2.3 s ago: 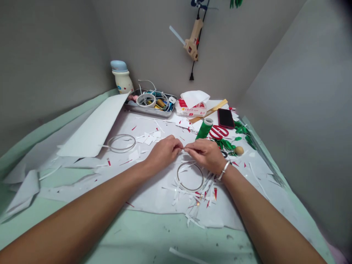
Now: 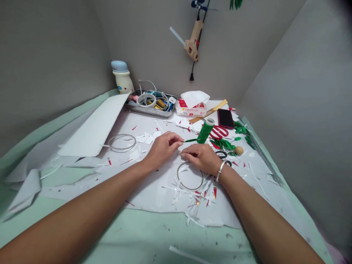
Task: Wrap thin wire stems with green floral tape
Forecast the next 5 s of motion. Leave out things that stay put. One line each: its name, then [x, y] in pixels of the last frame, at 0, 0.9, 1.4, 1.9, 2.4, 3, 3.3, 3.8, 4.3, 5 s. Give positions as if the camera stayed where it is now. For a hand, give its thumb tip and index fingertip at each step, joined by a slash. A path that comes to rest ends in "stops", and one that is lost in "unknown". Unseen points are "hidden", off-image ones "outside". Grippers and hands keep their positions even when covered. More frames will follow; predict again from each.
green-wrapped wire stem: [190, 141] [188, 138] [195, 153] [190, 139] [196, 153] [185, 147] [196, 152] [186, 143] [194, 144] [195, 154]
left hand: [181, 143]/[182, 144] [179, 141]/[181, 141] [185, 153]/[188, 153] [180, 143]/[182, 142] [184, 151]/[189, 153] [178, 146]/[182, 147] [184, 151]/[189, 152] [178, 144]/[181, 145] [184, 147]/[186, 147] [183, 151]/[188, 153]
right hand: [185, 156]/[182, 158] [185, 155]/[182, 156] [195, 142]/[193, 143] [186, 153]/[182, 155] [194, 142]/[192, 143] [187, 150]/[183, 150] [195, 140]/[193, 142] [184, 152]/[181, 152] [193, 143]/[190, 144] [195, 140]/[193, 141]

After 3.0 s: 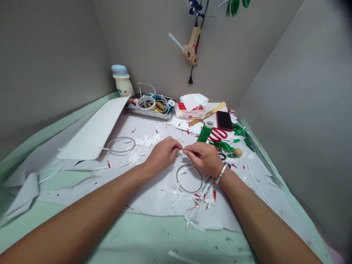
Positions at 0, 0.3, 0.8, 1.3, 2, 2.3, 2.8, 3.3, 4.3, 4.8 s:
green-wrapped wire stem: [184, 150] [194, 155] [185, 146] [193, 147] [194, 156] [190, 141] [193, 156] [188, 145] [184, 151] [191, 144]
left hand: [177, 149]/[181, 150] [183, 154]/[188, 155] [177, 147]/[180, 147] [183, 150]/[185, 150] [182, 154]/[187, 156] [180, 146]/[182, 145] [182, 154]/[186, 156] [177, 147]/[181, 147] [179, 150]/[183, 151] [181, 148]/[183, 147]
right hand: [186, 153]/[182, 153] [194, 143]/[192, 145] [183, 155]/[180, 155] [191, 146]/[189, 147] [194, 143]/[191, 144] [186, 153]/[182, 155] [193, 144]/[191, 145] [183, 157]/[180, 158] [188, 151]/[184, 152] [187, 153]/[183, 155]

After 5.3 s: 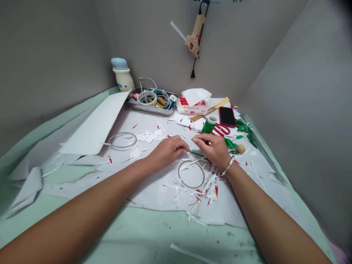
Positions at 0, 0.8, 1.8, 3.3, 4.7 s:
green-wrapped wire stem: [196, 153] [189, 147] [195, 151] [184, 146] [197, 147]
left hand: [185, 151]/[189, 152] [181, 146]/[186, 146] [185, 151]/[190, 151] [178, 146]/[181, 147] [187, 148]/[189, 149]
right hand: [196, 140]/[192, 142] [192, 144]/[188, 145] [194, 142]/[191, 144] [188, 147]/[185, 148] [193, 146]/[190, 147]

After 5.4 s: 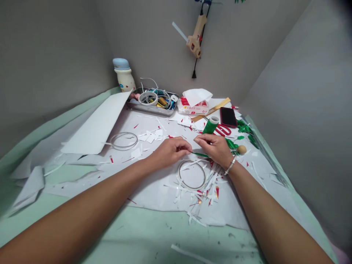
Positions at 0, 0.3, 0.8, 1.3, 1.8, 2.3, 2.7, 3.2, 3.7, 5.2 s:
green-wrapped wire stem: [199, 154] [193, 137] [198, 153] [187, 147] [195, 139] [197, 155] [194, 139] [198, 157] [190, 142] [194, 140]
left hand: [189, 152]/[192, 154] [183, 142]/[185, 141] [188, 152]/[191, 153] [182, 147]/[185, 148] [186, 143]/[187, 143] [186, 153]/[190, 154] [185, 145]/[186, 144] [188, 155]/[191, 156] [181, 144]/[183, 144] [183, 141]/[185, 141]
right hand: [197, 141]/[194, 142] [189, 155]/[185, 157] [198, 140]/[195, 142] [190, 150]/[186, 151] [192, 150]/[188, 152] [197, 142]/[193, 144] [190, 155]/[187, 158] [197, 142]/[194, 144] [189, 153]/[185, 155] [188, 154]/[186, 156]

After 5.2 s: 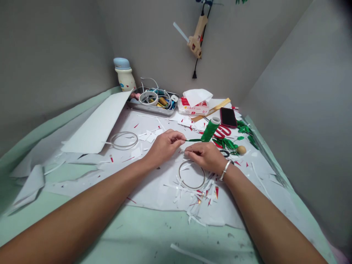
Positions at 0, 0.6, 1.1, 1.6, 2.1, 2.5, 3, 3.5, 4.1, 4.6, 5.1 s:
green-wrapped wire stem: [193, 140] [187, 148] [192, 138] [197, 152] [186, 147] [197, 144] [194, 153] [191, 138] [195, 139] [197, 155] [190, 142]
left hand: [183, 141]/[185, 141] [182, 148]/[185, 150] [182, 142]/[183, 142] [188, 152]/[190, 152] [181, 147]/[184, 148] [188, 147]/[188, 147] [183, 151]/[187, 153] [181, 141]/[182, 141] [186, 143]/[186, 143] [186, 153]/[190, 154] [181, 143]/[183, 144]
right hand: [188, 154]/[185, 156] [190, 149]/[187, 150] [189, 154]/[186, 156] [196, 142]/[193, 144] [189, 151]/[185, 151] [193, 146]/[190, 147] [194, 145]/[190, 147] [187, 155]/[184, 157] [191, 149]/[188, 151] [197, 142]/[194, 143] [187, 154]/[184, 156]

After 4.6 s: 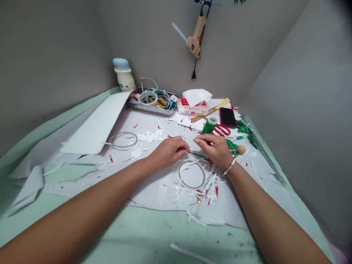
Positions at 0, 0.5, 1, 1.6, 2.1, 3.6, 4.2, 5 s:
green-wrapped wire stem: [197, 155] [190, 141] [196, 140] [199, 153] [194, 137] [197, 142] [200, 156] [199, 153]
left hand: [186, 152]/[190, 154] [181, 143]/[183, 144] [187, 144]/[187, 144] [188, 152]/[191, 153] [185, 142]/[185, 142] [187, 146]/[187, 146] [187, 153]/[191, 155] [187, 152]/[190, 153]
right hand: [197, 141]/[194, 142] [187, 154]/[184, 156] [194, 146]/[190, 148] [197, 141]/[195, 143] [190, 151]/[187, 153] [194, 146]/[191, 147] [196, 142]/[193, 144] [196, 142]/[194, 143]

